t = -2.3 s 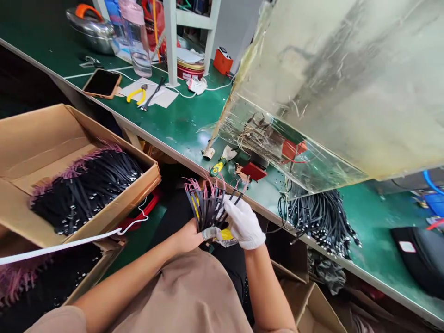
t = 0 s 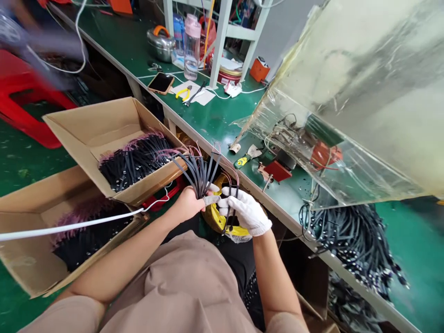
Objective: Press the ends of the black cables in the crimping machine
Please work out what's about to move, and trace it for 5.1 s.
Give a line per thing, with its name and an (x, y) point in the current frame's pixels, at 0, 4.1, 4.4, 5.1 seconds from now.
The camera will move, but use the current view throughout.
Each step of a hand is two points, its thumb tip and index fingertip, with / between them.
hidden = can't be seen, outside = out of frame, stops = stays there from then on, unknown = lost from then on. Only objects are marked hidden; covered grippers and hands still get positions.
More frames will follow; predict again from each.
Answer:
scraper with yellow-green handle: (247, 157) (247, 157) (247, 157) (256, 164)
left hand: (220, 198)/(214, 195) (195, 152)/(193, 145) (240, 174)/(240, 165) (239, 172)/(243, 165)

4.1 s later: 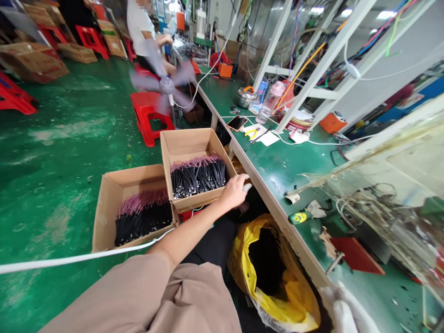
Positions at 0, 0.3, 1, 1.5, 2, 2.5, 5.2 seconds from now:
scraper with yellow-green handle: (307, 214) (307, 214) (317, 224) (329, 220) (335, 206) (308, 220) (308, 211)
left hand: (247, 185)/(247, 178) (293, 229)/(295, 217) (294, 227)/(302, 222) (320, 226)/(326, 217) (337, 210)/(341, 206) (298, 220)/(301, 213) outside/(416, 308)

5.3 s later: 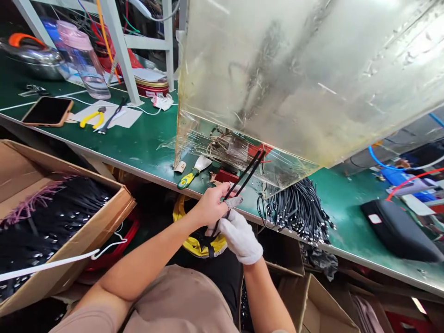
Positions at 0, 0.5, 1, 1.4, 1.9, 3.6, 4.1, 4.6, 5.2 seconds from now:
pair of black cables: (238, 185) (221, 198) (219, 192) (219, 193) (218, 186) hidden hidden (176, 197) (161, 201)
pair of black cables: hidden hidden hidden hidden hidden hidden hidden (239, 208) (220, 196)
left hand: (244, 200)/(241, 196) (204, 195)/(202, 195) (197, 195)/(197, 192) (198, 195)/(198, 192) (190, 193)/(190, 186) (237, 203)/(231, 207) (240, 209)/(235, 222) (174, 220)/(187, 236) (160, 222)/(168, 241)
right hand: (216, 217)/(214, 215) (218, 201)/(214, 201) (217, 175)/(216, 176) (218, 173)/(219, 174) (265, 195)/(264, 196) unknown

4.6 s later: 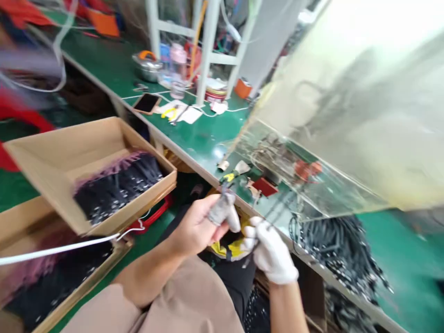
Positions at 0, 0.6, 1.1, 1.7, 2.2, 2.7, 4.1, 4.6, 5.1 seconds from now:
pair of black cables: (225, 189) (217, 188) (214, 187) (228, 231) (221, 245) (204, 230) (248, 187) (247, 207) (204, 185)
pair of black cables: (271, 220) (254, 202) (257, 201) (254, 197) (254, 197) (254, 197) (260, 186) (258, 197) (220, 188)
pair of black cables: hidden hidden hidden hidden hidden hidden (367, 236) (360, 271) (255, 218)
left hand: (228, 207)/(232, 225) (225, 203)/(221, 222) (221, 205)/(216, 224) (219, 257)/(216, 268) (214, 264)/(210, 278) (202, 255)/(193, 281) (269, 199)/(257, 197) (258, 219)/(248, 232) (222, 214)/(209, 248)
right hand: (260, 229)/(252, 223) (258, 187)/(258, 187) (260, 185)/(259, 182) (246, 215)/(228, 217) (240, 211)/(235, 217) unknown

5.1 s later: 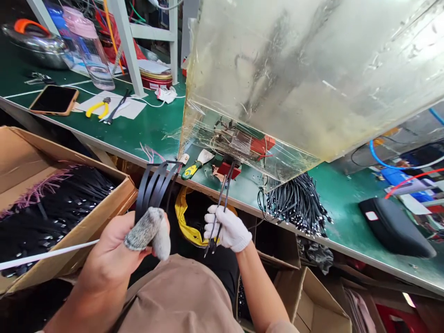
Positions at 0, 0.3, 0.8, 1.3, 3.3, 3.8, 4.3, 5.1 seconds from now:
pair of black cables: (146, 190) (161, 186) (160, 187) (165, 193) (189, 194) (198, 172) (219, 179) (186, 184)
pair of black cables: (164, 188) (172, 183) (170, 183) (175, 190) (192, 194) (201, 173) (223, 178) (191, 183)
pair of black cables: (222, 203) (223, 194) (223, 187) (223, 184) (222, 181) (222, 181) (227, 178) (204, 185)
pair of black cables: hidden hidden hidden hidden hidden hidden (301, 198) (222, 204)
left hand: (157, 219)/(160, 257) (174, 204)/(170, 233) (173, 202)/(170, 231) (178, 214)/(170, 246) (211, 220)/(211, 212) (223, 181)/(215, 181) (239, 195)/(227, 201) unknown
right hand: (215, 212)/(210, 211) (221, 171)/(223, 176) (224, 167)/(225, 167) (226, 168)/(221, 170) (286, 186)/(291, 189) (323, 172)/(321, 174) (306, 185)/(307, 188) (218, 213)/(212, 216)

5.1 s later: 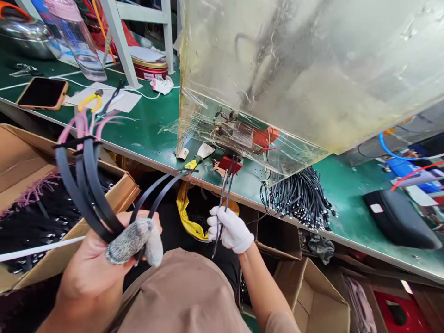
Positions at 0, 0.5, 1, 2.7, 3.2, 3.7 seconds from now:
pair of black cables: (185, 180) (136, 188) (135, 189) (141, 209) (172, 189) (190, 156)
pair of black cables: (191, 178) (147, 186) (146, 186) (151, 205) (179, 185) (196, 154)
pair of black cables: (204, 180) (173, 191) (173, 191) (165, 196) (188, 180) (200, 158)
pair of black cables: (224, 199) (225, 185) hidden (223, 173) stops
right hand: (220, 208)/(214, 211) (223, 164)/(223, 168) unknown

